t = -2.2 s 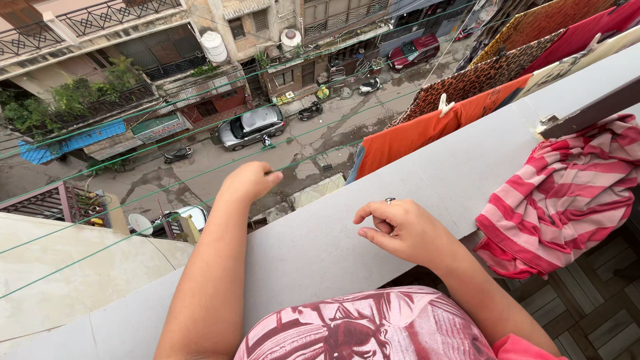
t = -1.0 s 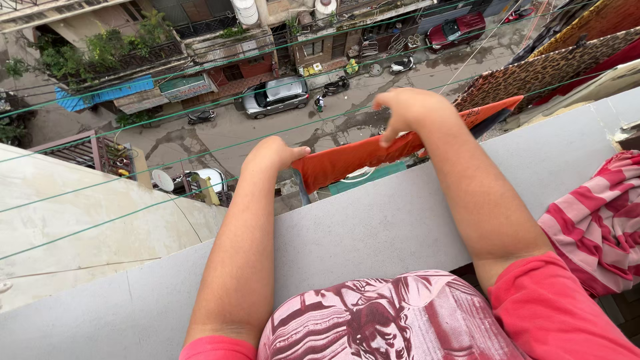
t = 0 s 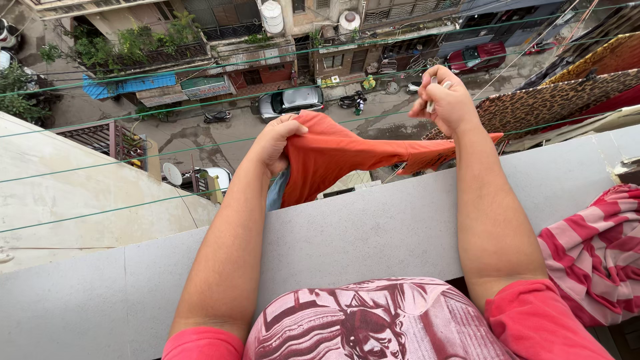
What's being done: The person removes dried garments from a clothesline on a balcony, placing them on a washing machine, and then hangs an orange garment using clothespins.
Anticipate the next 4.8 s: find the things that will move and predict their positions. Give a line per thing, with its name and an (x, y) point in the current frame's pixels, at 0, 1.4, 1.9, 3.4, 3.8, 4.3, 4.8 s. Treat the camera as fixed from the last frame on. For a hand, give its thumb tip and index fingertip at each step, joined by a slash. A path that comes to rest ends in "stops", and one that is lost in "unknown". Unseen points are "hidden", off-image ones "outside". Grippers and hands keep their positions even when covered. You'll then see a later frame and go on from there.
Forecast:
orange shorts: (335, 153) (344, 183) (331, 223) (225, 113) (241, 166) (235, 152) (232, 155)
white clothespin: (432, 100) (464, 112) hidden hidden hidden hidden hidden
left hand: (302, 129)/(299, 126) (229, 131)/(233, 113) (316, 168)/(258, 109) (193, 6)/outside (246, 134)/(236, 110) (253, 142)/(248, 124) (192, 139)/(192, 111)
right hand: (423, 91)/(420, 84) (419, 78)/(407, 73) (344, 131)/(331, 106) (216, 135)/(210, 99) (309, 170)/(300, 134) (267, 144)/(259, 119) (286, 127)/(286, 120)

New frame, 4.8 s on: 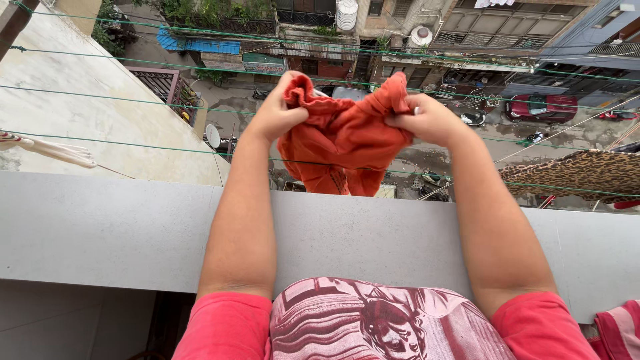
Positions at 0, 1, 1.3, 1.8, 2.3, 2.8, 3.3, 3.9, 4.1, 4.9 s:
orange shorts: (345, 135) (363, 134) (361, 163) (359, 142) (357, 116) (352, 145) (351, 142) (352, 142) (352, 142) (233, 132)
white clothespin: hidden hidden hidden hidden (496, 109) (458, 108) (357, 106) (350, 123) (350, 123) (220, 109)
left hand: (303, 111)/(311, 85) (315, 137)/(316, 136) (310, 129)/(299, 126) (270, 110)/(262, 112) (237, 88)/(234, 96) (288, 115)/(286, 104) (335, 133)/(338, 128) (325, 142)/(328, 129) (337, 128)/(343, 110) (128, 109)/(107, 100)
right hand: (391, 123)/(390, 116) (436, 148)/(434, 149) (445, 148)/(447, 146) (460, 142)/(476, 142) (476, 107)/(475, 111) (445, 116)/(463, 110) (350, 114)/(354, 101) (369, 156)/(373, 121) (385, 156)/(392, 130) (336, 171)/(332, 165)

